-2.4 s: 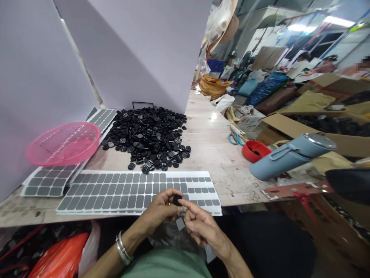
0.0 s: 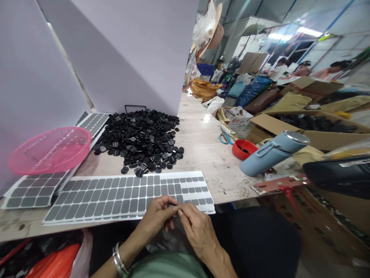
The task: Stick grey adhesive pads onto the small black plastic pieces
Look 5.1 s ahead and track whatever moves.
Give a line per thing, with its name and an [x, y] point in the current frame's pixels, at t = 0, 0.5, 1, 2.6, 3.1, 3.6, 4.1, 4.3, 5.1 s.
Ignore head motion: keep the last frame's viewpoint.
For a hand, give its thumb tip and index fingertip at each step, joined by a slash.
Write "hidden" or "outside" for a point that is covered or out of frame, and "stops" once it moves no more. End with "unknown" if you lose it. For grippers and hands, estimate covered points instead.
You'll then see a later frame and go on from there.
small black plastic piece: hidden hidden hidden hidden [131, 169] [167, 195] [169, 204] stops
grey adhesive pad: hidden hidden hidden [188, 202] [181, 210] [173, 219] [164, 229] [170, 219] [170, 202]
left hand: [180, 206]/[178, 206] [170, 202]/[172, 203] unknown
right hand: [182, 210]/[177, 214] [195, 200]/[191, 203] [190, 197]/[187, 200] [194, 199]/[193, 201] unknown

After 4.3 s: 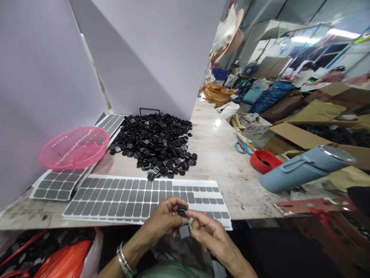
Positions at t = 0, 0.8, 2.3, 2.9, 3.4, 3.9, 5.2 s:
grey adhesive pad: [184, 231] [185, 211] hidden hidden hidden hidden hidden
small black plastic piece: [151, 176] [151, 176] [151, 176] [151, 176] [151, 176] [151, 176] [185, 214]
grey adhesive pad: hidden hidden hidden hidden [200, 196] [207, 210] [183, 241]
left hand: [189, 221]/[187, 207] [192, 222]/[189, 207] [187, 210]/[192, 216] [187, 212]/[194, 216] [192, 225]/[196, 227] unknown
right hand: [193, 228]/[183, 213] [196, 215]/[189, 212] [201, 195]/[199, 197] [198, 194]/[197, 197] [204, 197]/[207, 204] [214, 210]/[211, 212] [193, 235]/[183, 208]

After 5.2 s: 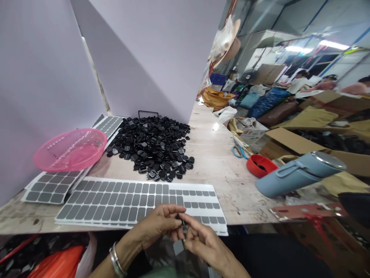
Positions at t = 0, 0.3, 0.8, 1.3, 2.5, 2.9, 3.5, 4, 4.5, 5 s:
grey adhesive pad: [178, 247] [178, 254] [186, 213] [183, 214] hidden hidden hidden hidden hidden hidden
small black plastic piece: hidden hidden hidden hidden hidden hidden hidden hidden [148, 171] [168, 187]
grey adhesive pad: hidden hidden hidden hidden hidden hidden [196, 207] [196, 218] [190, 219] [181, 220]
left hand: [184, 222]/[186, 211] [186, 226]/[185, 211] [189, 225]/[182, 208] [190, 225]/[184, 209] [176, 216]/[179, 223] [176, 216]/[179, 221] [179, 277]/[184, 269] [151, 176]/[149, 177] [147, 169]/[147, 175] [168, 182]/[165, 188]
right hand: [188, 241]/[178, 213] [188, 247]/[176, 215] [196, 217]/[191, 209] [194, 219]/[187, 214] [190, 199]/[187, 201] [187, 199]/[186, 201] [203, 207]/[204, 212] [202, 215]/[201, 222] [196, 217]/[198, 224] [183, 215]/[183, 192]

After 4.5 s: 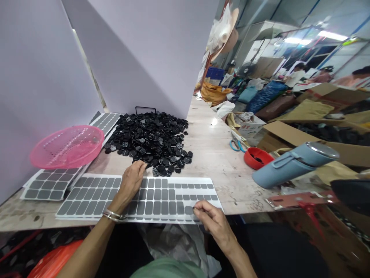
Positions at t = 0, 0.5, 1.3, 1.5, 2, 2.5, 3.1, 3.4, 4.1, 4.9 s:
small black plastic piece: [147, 166] [167, 180] [179, 203] [178, 203] [180, 208] [180, 209] hidden hidden hidden hidden
grey adhesive pad: [189, 210] [180, 211] [187, 221] [189, 209] [182, 207] [180, 208] hidden hidden hidden hidden
left hand: [146, 164]/[146, 170] [166, 176]/[164, 182] [183, 207]/[182, 198] [184, 209]/[181, 197] [184, 216]/[183, 203] [185, 216]/[183, 204] [178, 202]/[176, 202] [167, 195]/[166, 194] [175, 217]/[178, 223] [166, 243]/[177, 243]
right hand: [195, 208]/[196, 215] [182, 207]/[181, 185] [193, 216]/[183, 199] [198, 208]/[192, 197] [193, 210]/[187, 203] [191, 211]/[184, 206] [192, 210]/[185, 205] [196, 205]/[192, 207] [190, 205]/[188, 207] [192, 206]/[197, 214]

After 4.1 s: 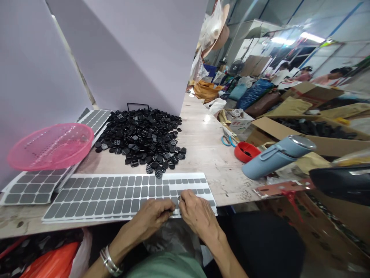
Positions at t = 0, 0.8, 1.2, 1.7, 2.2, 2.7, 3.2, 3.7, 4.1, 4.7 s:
small black plastic piece: [158, 174] [158, 174] [158, 174] [162, 180] [167, 187] [172, 196] [173, 203] [177, 211] stops
grey adhesive pad: hidden [180, 203] [182, 205] [183, 209] [181, 209] [179, 212] [179, 211] stops
left hand: [169, 212]/[173, 218] [162, 238]/[172, 236] [162, 180]/[162, 178] [160, 174]/[160, 174] [160, 177]/[159, 182] [176, 199]/[173, 190] [177, 211]/[175, 198] [181, 218]/[180, 204] stops
right hand: [184, 199]/[182, 202] [186, 201]/[191, 208] [190, 203]/[193, 209] [191, 208]/[193, 215] [190, 209]/[192, 216] [187, 211]/[187, 215] [187, 209]/[187, 214] [187, 209]/[185, 212] [186, 209]/[184, 213] [187, 207]/[184, 210]

